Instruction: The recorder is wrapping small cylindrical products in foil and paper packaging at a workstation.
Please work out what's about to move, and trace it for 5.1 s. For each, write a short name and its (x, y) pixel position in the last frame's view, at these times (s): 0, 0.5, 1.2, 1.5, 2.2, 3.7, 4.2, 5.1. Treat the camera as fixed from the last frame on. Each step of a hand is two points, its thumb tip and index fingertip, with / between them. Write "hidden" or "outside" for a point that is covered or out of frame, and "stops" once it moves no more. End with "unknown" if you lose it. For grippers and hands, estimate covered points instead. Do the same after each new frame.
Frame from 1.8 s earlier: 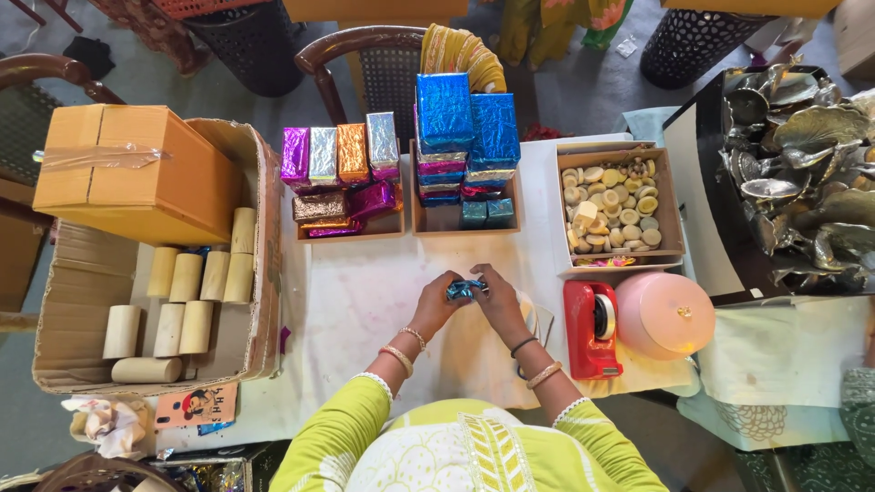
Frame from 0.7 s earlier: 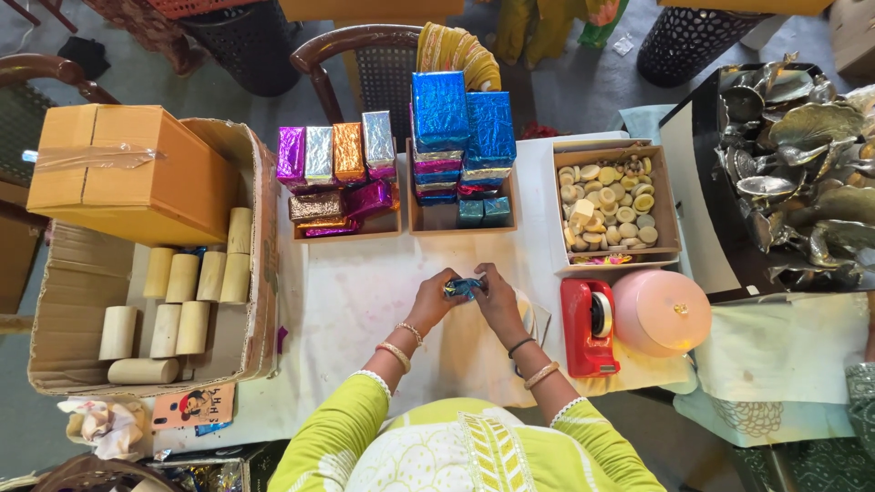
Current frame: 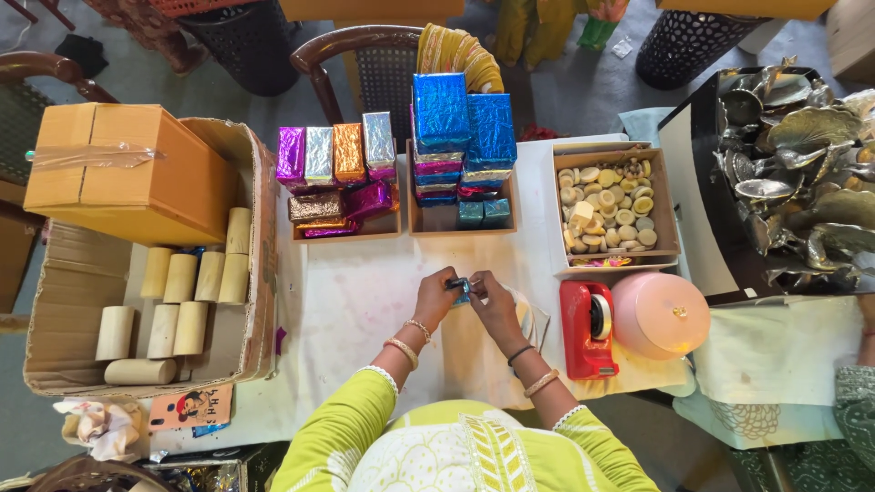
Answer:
left hand: (461, 289)/(454, 288) (457, 280)/(457, 280) (453, 297)/(446, 296) (456, 302)/(456, 295) (455, 321)/(462, 301) (460, 309)/(465, 295) (459, 298)/(459, 282) (449, 311)/(462, 299)
right hand: (469, 296)/(474, 280) (467, 301)/(468, 287) (467, 301)/(462, 288) (467, 300)/(465, 283) (469, 282)/(460, 278) (473, 289)/(467, 272) (472, 292)/(468, 287) (466, 308)/(468, 300)

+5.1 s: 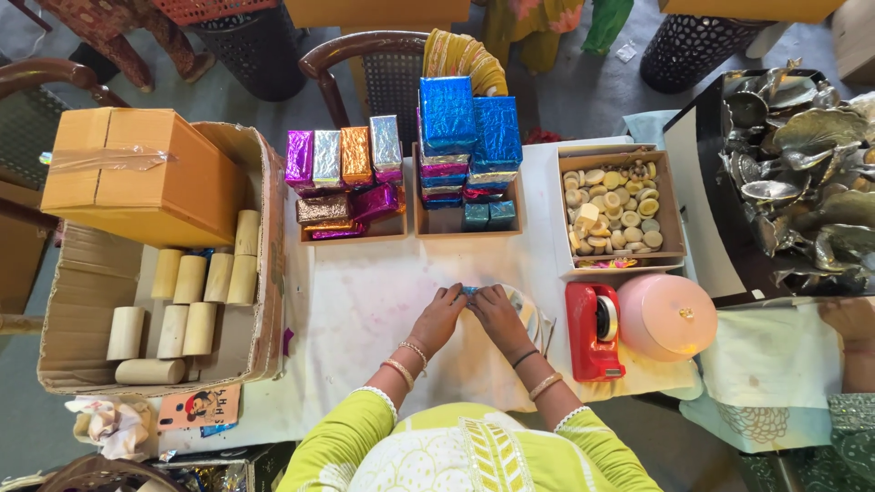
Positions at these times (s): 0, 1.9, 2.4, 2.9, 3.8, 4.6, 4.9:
right hand: (469, 308)/(471, 300) (856, 296)/(844, 279) outside outside (610, 345)/(614, 348) (615, 361)/(625, 358) (614, 371)/(624, 373)

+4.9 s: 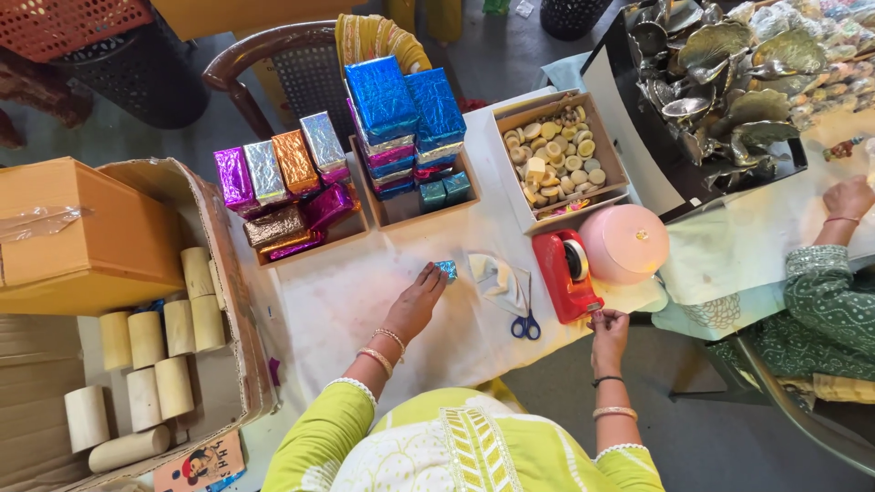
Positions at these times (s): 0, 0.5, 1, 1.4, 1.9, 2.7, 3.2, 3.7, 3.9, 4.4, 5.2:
small blue foil-wrapped box: (444, 271) (445, 271) (443, 268) (442, 268) (443, 268) (444, 270) (447, 285) (448, 297) (438, 302) (337, 268) (273, 213)
left hand: (426, 297)/(443, 275) (427, 299)/(443, 277) (428, 300)/(442, 277) (428, 299)/(443, 276) (428, 298)/(441, 278) (432, 304)/(443, 282) (439, 299)/(437, 278) (440, 305)/(435, 299) (434, 303)/(428, 297) (337, 270)/(330, 269) (279, 210)/(248, 228)
right hand: (598, 309)/(606, 309) (563, 325)/(565, 325) (450, 274)/(452, 274) (447, 271)/(451, 269) (444, 274)/(453, 267) (447, 279)/(445, 262) (455, 292)/(451, 274) (461, 307)/(470, 290) (453, 314)/(460, 291) (457, 321)/(456, 304) (458, 318)/(458, 303)

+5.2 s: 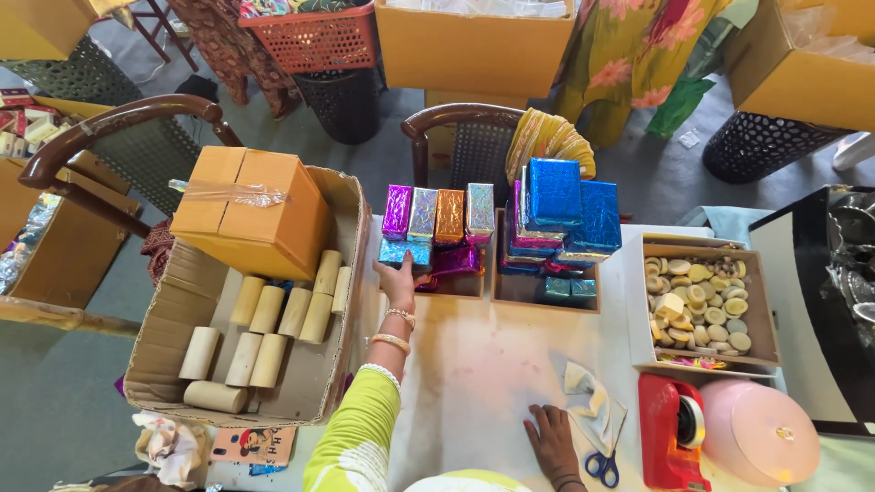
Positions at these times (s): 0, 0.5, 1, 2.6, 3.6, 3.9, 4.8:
cream hollow cylinder: (316, 317) (316, 317) (316, 317) (324, 300) (317, 299) (315, 296) (341, 344)
left hand: (410, 252)/(376, 255) (436, 343)/(416, 325) (392, 449)/(387, 405) (321, 342)/(317, 306) (328, 324)/(333, 312) (337, 322)/(327, 298) (356, 371)/(331, 335)

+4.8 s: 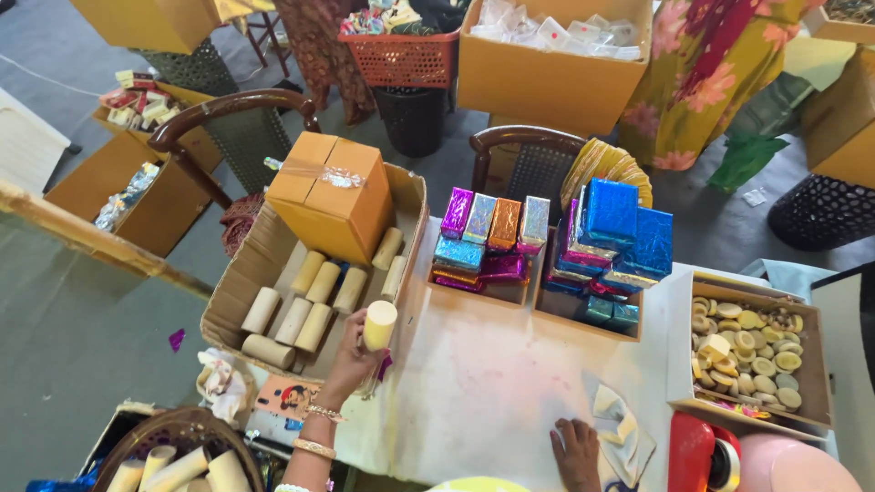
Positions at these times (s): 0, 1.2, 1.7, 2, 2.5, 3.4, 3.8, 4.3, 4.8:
cream hollow cylinder: (379, 325) (560, 441) (566, 433) (579, 414) (566, 441) (580, 439) (569, 442) (591, 419) (585, 423)
white wiping cloth: (617, 429) (565, 407) (576, 432) (580, 428) (586, 423) (590, 452) (578, 418) (607, 434) (587, 433)
left hand: (389, 351)/(372, 315) (558, 446)/(563, 393) (577, 430)/(569, 385) (586, 423)/(575, 374) (579, 455)/(586, 403) (565, 452)/(597, 401) (572, 466)/(566, 447) (605, 416)/(600, 379) (604, 417)/(599, 388)
right hand: (553, 434)/(558, 422) (547, 456)/(559, 403) (561, 437)/(556, 418) (588, 409)/(559, 420) (578, 417)/(577, 412) (583, 431)/(579, 424) (581, 426)/(571, 410) (632, 422)/(618, 399) (561, 443)/(591, 402)

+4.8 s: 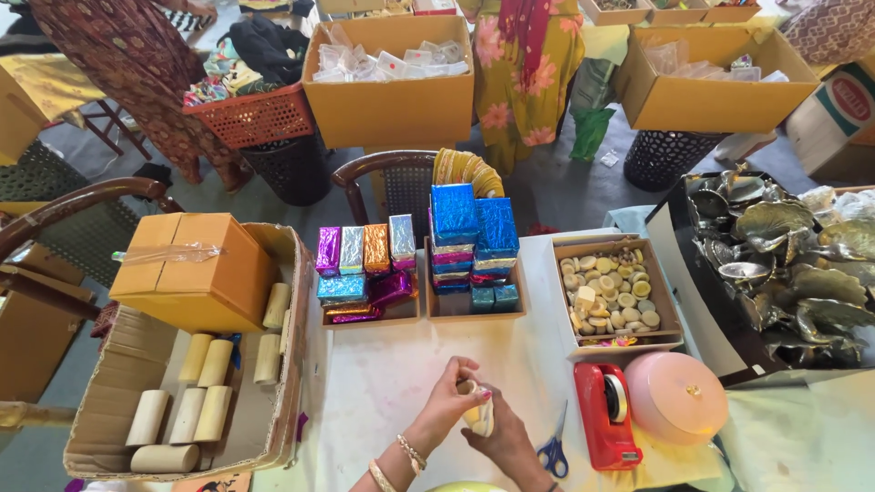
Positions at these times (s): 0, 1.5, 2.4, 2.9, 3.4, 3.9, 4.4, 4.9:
cream hollow cylinder: (473, 406) (477, 400) (476, 379) (482, 380) (467, 419) (477, 441) (483, 409) (494, 410)
white wiping cloth: (484, 414) (489, 366) (473, 434) (467, 443) (478, 379) (491, 399) (499, 397) (502, 460)
left hand: (488, 395)/(481, 369) (483, 377)/(487, 367) (480, 358)/(474, 349) (494, 390)/(480, 359) (485, 414)/(478, 382) (500, 432)/(498, 407) (487, 399)/(495, 379) (509, 432)/(501, 388)
right hand: (465, 431)/(482, 383) (491, 369)/(488, 343) (499, 388)/(478, 378) (475, 394)/(466, 389) (485, 389)/(484, 387) (494, 393)/(493, 404) (517, 383)/(496, 383) (490, 411)/(481, 427)

